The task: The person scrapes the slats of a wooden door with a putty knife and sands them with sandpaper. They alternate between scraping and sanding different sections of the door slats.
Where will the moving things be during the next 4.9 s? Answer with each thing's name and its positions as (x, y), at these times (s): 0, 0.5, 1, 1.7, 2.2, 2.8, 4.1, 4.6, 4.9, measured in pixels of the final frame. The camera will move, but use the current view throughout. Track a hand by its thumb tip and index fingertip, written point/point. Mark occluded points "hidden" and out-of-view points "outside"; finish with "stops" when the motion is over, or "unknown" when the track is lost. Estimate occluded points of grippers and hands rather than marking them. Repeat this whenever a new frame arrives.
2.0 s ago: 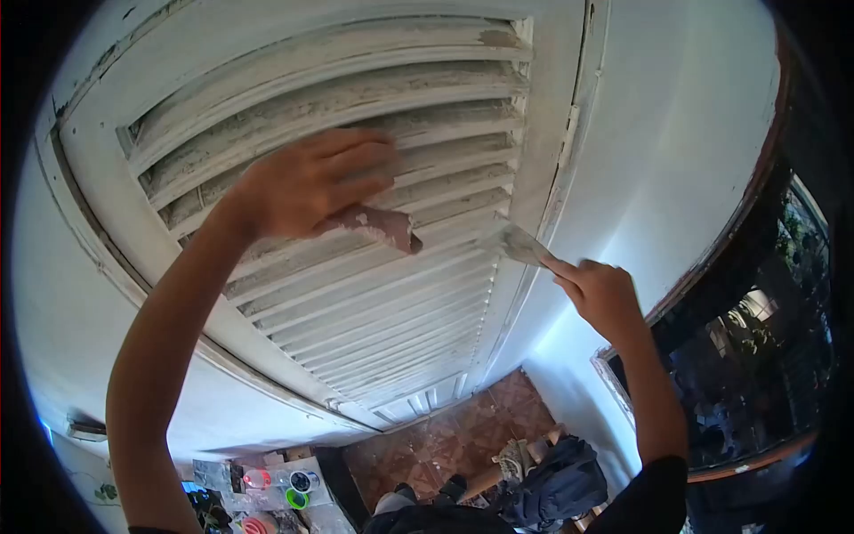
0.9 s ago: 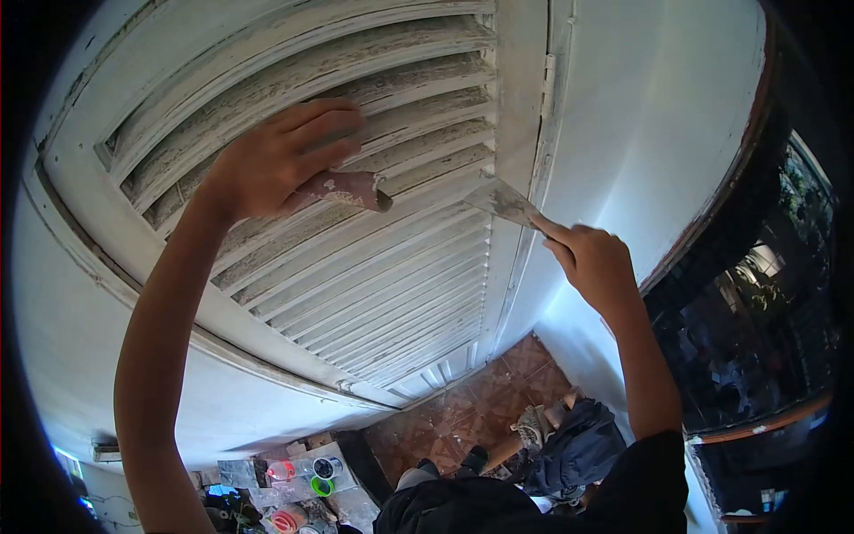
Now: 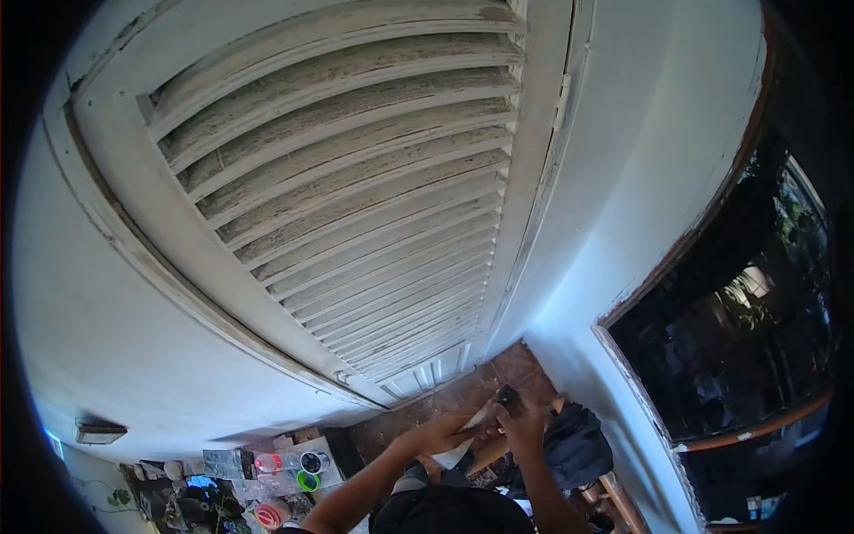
putty knife with black handle: (486, 414) (449, 396) (352, 409) (174, 262) (179, 261) stops
folded reddish-brown sandpaper: (465, 335) (476, 406) (466, 372) (400, 220) (455, 192) (450, 194) (475, 187) (416, 210) (444, 199)
left hand: (477, 434)/(488, 420) (455, 422)/(462, 397) (372, 415)/(363, 403) (173, 267)/(155, 226) (175, 260)/(160, 223) (178, 262)/(158, 223) (178, 260)/(160, 222) stops
right hand: (493, 409)/(498, 398) (457, 408)/(468, 400) (466, 372)/(469, 369) (419, 232)/(401, 215) (449, 210)/(447, 193) (449, 206)/(440, 197) (472, 199)/(466, 191) (423, 229)/(411, 215) (439, 223)/(429, 206)

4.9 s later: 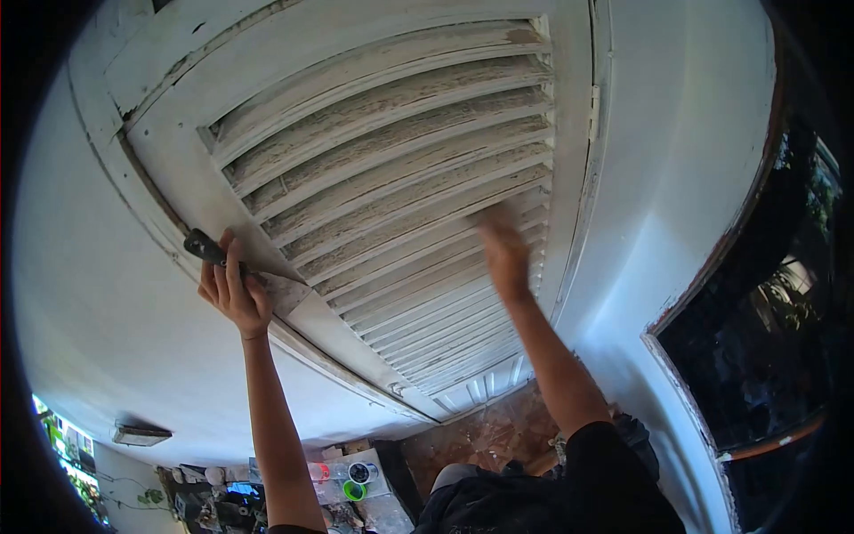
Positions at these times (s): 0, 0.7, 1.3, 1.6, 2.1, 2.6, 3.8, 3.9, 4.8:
folded reddish-brown sandpaper: (492, 215) (518, 205) (526, 199) (520, 201) (479, 221) (516, 202) (498, 213) (479, 219) (478, 225)
right hand: (489, 237)/(479, 222) (512, 220)/(503, 206) (522, 210)/(512, 197) (519, 215)/(507, 202) (479, 231)/(471, 226) (504, 215)/(496, 205) (490, 233)/(483, 210) (470, 235)/(468, 214) (482, 243)/(484, 235)

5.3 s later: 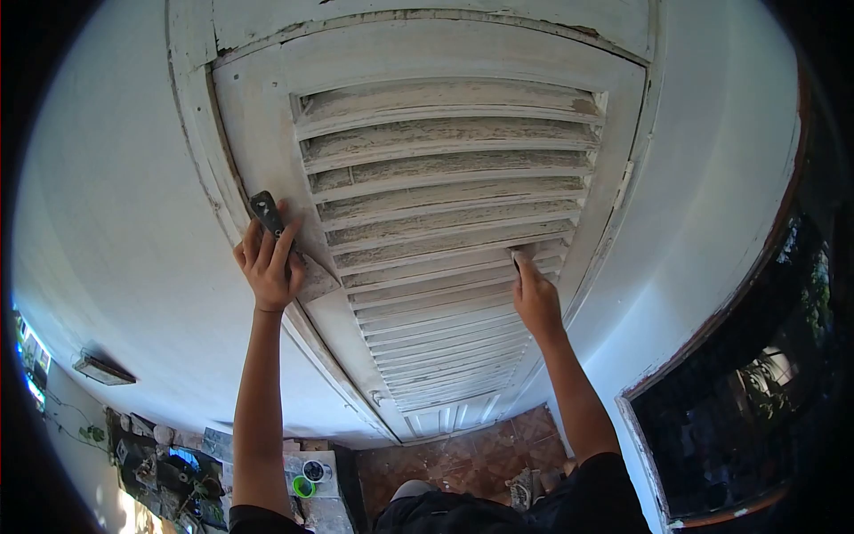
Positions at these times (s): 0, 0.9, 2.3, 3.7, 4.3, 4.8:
folded reddish-brown sandpaper: (520, 254) (504, 256) (500, 255) (526, 253) (530, 251) (550, 248)
right hand: (516, 283)/(517, 256) (503, 280)/(505, 250) (491, 273)/(495, 249) (525, 273)/(524, 252) (534, 270)/(531, 251) (543, 264)/(542, 248)

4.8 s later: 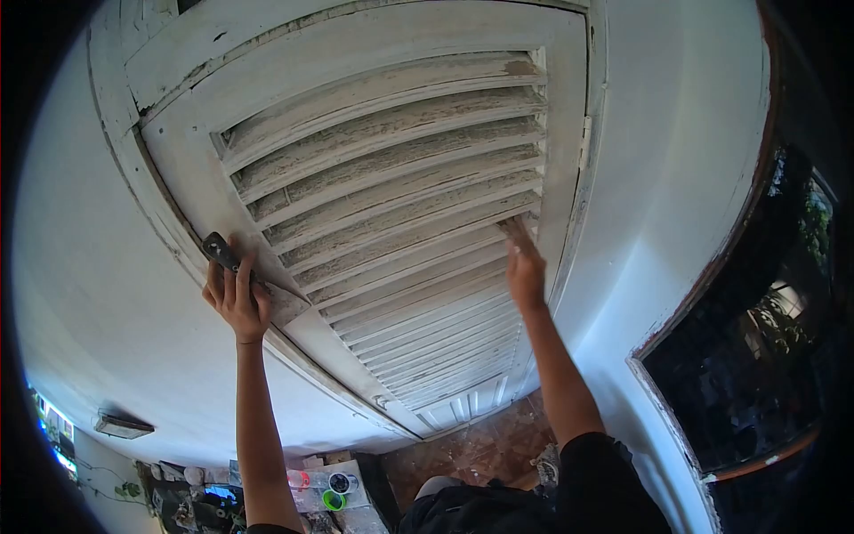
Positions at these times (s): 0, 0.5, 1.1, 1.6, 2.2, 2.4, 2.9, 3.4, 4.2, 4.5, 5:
folded reddish-brown sandpaper: (515, 224) (473, 241) (490, 234) (477, 237) (504, 231) (476, 238) (519, 222) (497, 233) (485, 235) (488, 236) (503, 228)
right hand: (511, 243)/(506, 226) (492, 262)/(475, 244) (500, 257)/(492, 234) (488, 259)/(473, 233) (507, 247)/(498, 225) (484, 256)/(474, 234) (520, 246)/(507, 221) (516, 251)/(505, 235) (498, 261)/(483, 239) (500, 252)/(489, 232) (513, 243)/(503, 220)

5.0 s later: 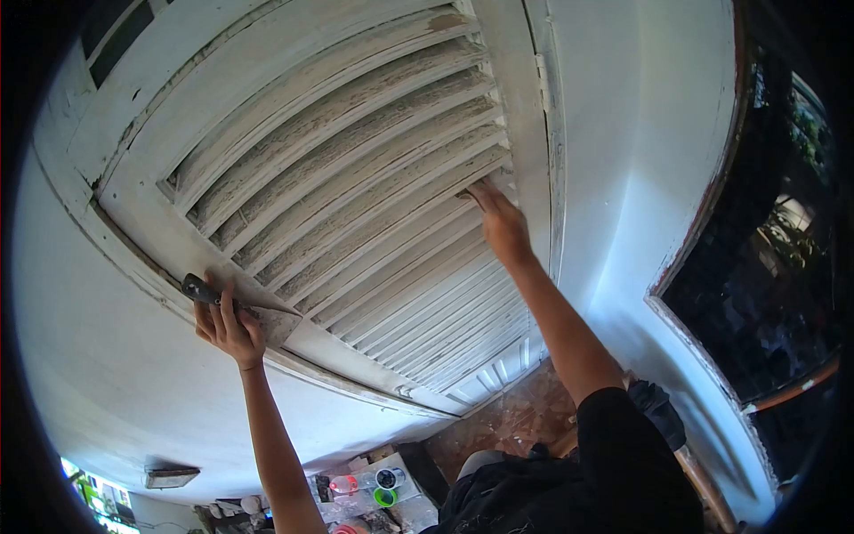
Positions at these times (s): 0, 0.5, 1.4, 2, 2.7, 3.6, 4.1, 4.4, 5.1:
folded reddish-brown sandpaper: (475, 191) (461, 205) (486, 185) (496, 179) (495, 185) (491, 182) (500, 183) (491, 184) (516, 214)
right hand: (489, 204)/(472, 182) (485, 223)/(462, 204) (499, 198)/(478, 180) (516, 196)/(492, 179) (516, 194)/(496, 182) (509, 192)/(492, 179) (512, 200)/(498, 186) (513, 193)/(494, 180) (539, 234)/(519, 217)

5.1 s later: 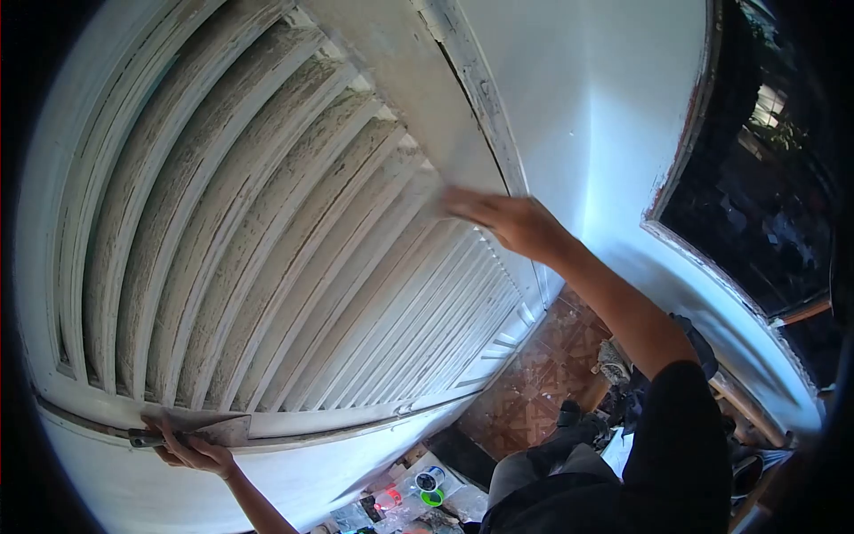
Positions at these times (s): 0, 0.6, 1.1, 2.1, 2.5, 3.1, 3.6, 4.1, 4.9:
folded reddish-brown sandpaper: (447, 202) (466, 229) (481, 252) (398, 175) (395, 178) (395, 170) (398, 167) (398, 166) (391, 170)
right hand: (488, 218)/(452, 206) (635, 466)/(642, 463) (502, 254)/(500, 262) (407, 208)/(390, 171) (413, 210)/(393, 170) (416, 210)/(395, 157) (425, 196)/(389, 147) (413, 196)/(395, 146) (393, 190)/(389, 165)

